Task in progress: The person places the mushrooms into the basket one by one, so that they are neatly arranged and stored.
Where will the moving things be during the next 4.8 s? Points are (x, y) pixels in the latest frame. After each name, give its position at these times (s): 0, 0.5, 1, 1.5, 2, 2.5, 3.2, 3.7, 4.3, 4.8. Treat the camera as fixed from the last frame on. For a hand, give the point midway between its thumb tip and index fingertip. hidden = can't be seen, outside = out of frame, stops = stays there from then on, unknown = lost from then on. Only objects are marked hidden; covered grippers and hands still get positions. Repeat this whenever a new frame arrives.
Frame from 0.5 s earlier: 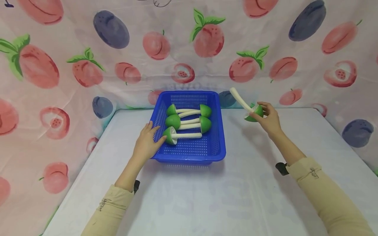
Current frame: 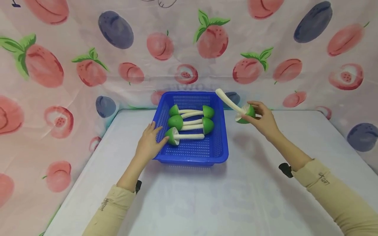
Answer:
green-capped toy mushroom with white stem: (239, 110) (226, 113) (216, 117) (208, 123) (203, 127) (200, 134) (197, 140) (197, 142) stops
right hand: (246, 109) (233, 111) (224, 117) (215, 123) (208, 126) (204, 130) (203, 137) (201, 140) stops

